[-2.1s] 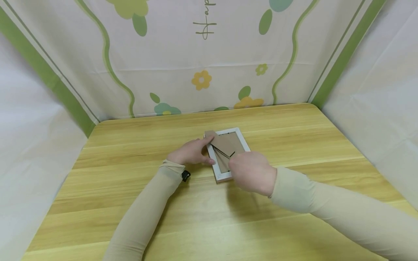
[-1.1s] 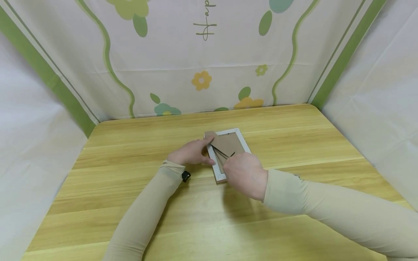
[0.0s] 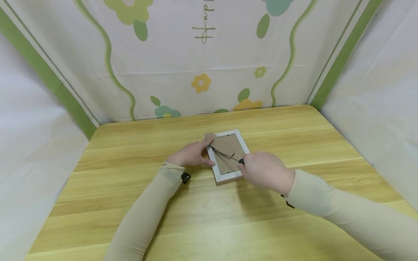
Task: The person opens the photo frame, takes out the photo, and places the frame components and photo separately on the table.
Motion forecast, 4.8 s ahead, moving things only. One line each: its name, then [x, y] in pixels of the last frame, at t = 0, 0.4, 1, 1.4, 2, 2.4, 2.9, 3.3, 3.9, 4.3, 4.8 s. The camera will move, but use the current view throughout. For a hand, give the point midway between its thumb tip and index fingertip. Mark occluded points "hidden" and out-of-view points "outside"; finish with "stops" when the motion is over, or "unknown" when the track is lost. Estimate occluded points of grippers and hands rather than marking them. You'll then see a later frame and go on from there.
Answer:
screwdriver with black and yellow handle: [236, 160] [232, 161] [228, 160] [230, 159] [227, 159] [231, 159] [229, 160] [228, 160] [231, 159] stops

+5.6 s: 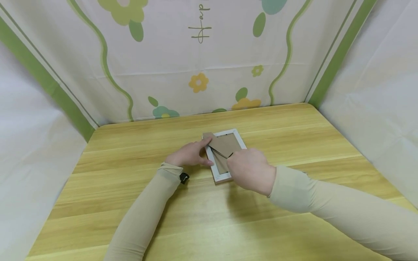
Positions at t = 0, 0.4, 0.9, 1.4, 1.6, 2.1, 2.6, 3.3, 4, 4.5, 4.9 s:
screwdriver with black and yellow handle: [227, 158] [229, 158] [229, 157] [228, 157] [230, 157] [231, 157] [232, 155] [258, 129] [275, 132] [278, 133] [277, 134]
right hand: [242, 173] [244, 172] [243, 172] [242, 172] [244, 172] [244, 171] [244, 170] [265, 142] [282, 140] [285, 134] [283, 137]

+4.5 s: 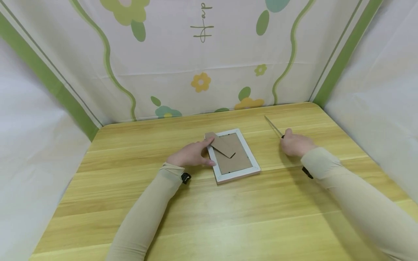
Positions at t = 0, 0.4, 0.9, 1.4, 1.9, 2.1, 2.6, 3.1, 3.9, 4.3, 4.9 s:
white photo frame with brown backing: [232, 154] [232, 154] [232, 154] [232, 154] [232, 154] [232, 154] [232, 153] [231, 151] [228, 134] [230, 141] [234, 151]
right hand: [289, 135] [287, 137] [282, 138] [266, 134] [250, 135] [244, 130] [233, 129] [240, 132] [259, 130] [256, 141] [259, 155]

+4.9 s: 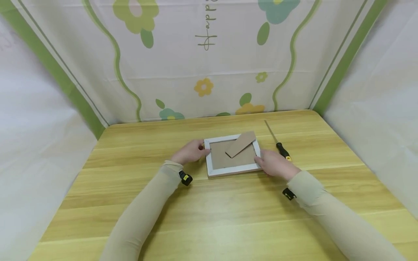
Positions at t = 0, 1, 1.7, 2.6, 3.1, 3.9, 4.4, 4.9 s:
screwdriver with black and yellow handle: [277, 142] [277, 142] [277, 142] [273, 143] [279, 142] [269, 139] [253, 150] [246, 150]
right hand: [257, 158] [256, 159] [283, 145] [282, 148] [287, 145] [277, 141] [264, 152] [258, 152]

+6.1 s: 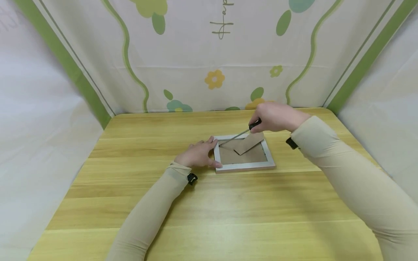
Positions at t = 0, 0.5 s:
screwdriver with black and yellow handle: [248, 130] [234, 123]
right hand: [252, 132] [240, 125]

